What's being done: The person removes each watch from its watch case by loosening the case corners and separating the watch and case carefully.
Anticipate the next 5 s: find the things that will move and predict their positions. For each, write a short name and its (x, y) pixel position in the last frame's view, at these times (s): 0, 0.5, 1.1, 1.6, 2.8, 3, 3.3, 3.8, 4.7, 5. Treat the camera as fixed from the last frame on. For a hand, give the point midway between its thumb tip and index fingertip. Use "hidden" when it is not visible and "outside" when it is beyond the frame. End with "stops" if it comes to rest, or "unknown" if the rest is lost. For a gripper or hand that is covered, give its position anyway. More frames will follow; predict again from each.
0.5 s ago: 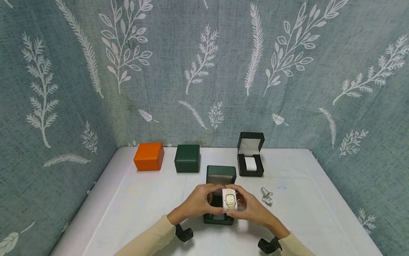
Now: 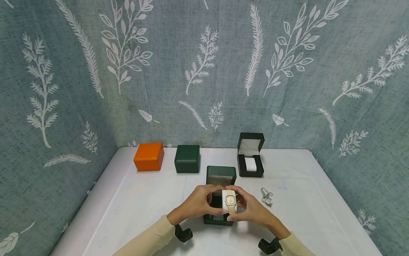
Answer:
gold watch with cream strap: (231, 201) (232, 201) (233, 201) (234, 201) (234, 201) (240, 198) (245, 198) (248, 197) stops
white watch cushion: (228, 201) (228, 200) (229, 201) (229, 200) (228, 201) (222, 196) (219, 198) (219, 200) stops
left hand: (221, 199) (221, 199) (222, 198) (222, 198) (221, 198) (215, 195) (211, 196) (211, 197) stops
right hand: (222, 200) (222, 199) (222, 199) (222, 198) (223, 200) (228, 197) (234, 197) (238, 196) stops

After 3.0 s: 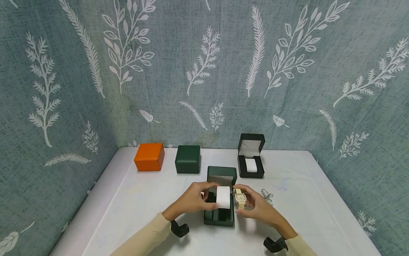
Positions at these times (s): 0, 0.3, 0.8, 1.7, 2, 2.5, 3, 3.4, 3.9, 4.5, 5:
gold watch with cream strap: (240, 199) (245, 198) (249, 198) (250, 199) (250, 197) stops
right hand: (229, 197) (235, 197) (239, 197) (241, 198) (241, 197) (244, 196) (245, 194) (245, 195) (246, 198) (244, 199) (234, 202)

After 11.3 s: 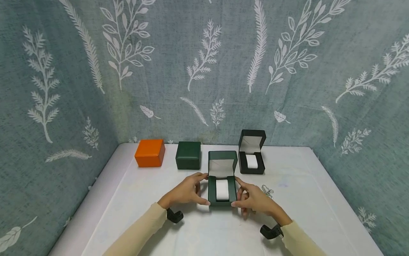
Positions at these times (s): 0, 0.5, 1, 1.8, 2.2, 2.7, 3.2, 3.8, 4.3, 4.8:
white watch cushion: (222, 189) (225, 170) (225, 165) (224, 161) stops
green watch box: (222, 178) (224, 161) (225, 156) (224, 152) stops
left hand: (205, 187) (208, 170) (210, 165) (210, 161) (209, 161) (209, 162) (202, 164) (176, 150) (172, 146) (176, 147)
right hand: (228, 188) (229, 170) (229, 166) (227, 162) (226, 162) (226, 162) (226, 163) (212, 163) (195, 158) (193, 158)

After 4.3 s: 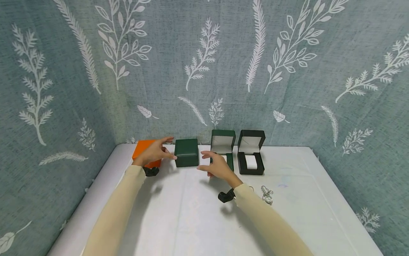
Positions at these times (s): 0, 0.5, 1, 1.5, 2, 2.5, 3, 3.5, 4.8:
green watch box: (187, 153) (187, 152) (186, 151) (187, 154) (188, 156) (188, 159) (192, 171) (203, 190) (204, 202)
left hand: (171, 146) (174, 148) (175, 148) (172, 151) (173, 153) (172, 156) (176, 168) (186, 186) (189, 196)
right hand: (194, 159) (191, 159) (191, 159) (190, 159) (192, 158) (193, 164) (200, 177) (211, 198) (214, 212)

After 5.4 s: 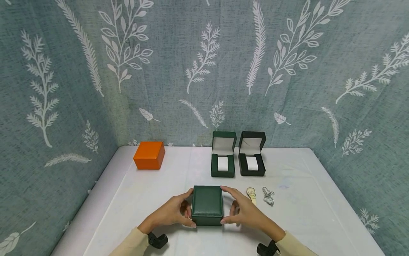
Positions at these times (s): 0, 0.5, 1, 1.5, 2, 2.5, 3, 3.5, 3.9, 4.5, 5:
green watch box: (208, 206) (208, 205) (208, 204) (208, 204) (208, 203) (208, 202) (208, 199) (208, 195) stops
right hand: (216, 201) (214, 201) (213, 201) (213, 198) (213, 194) (214, 188) (215, 178) (216, 176) (217, 174) (217, 180) (217, 193)

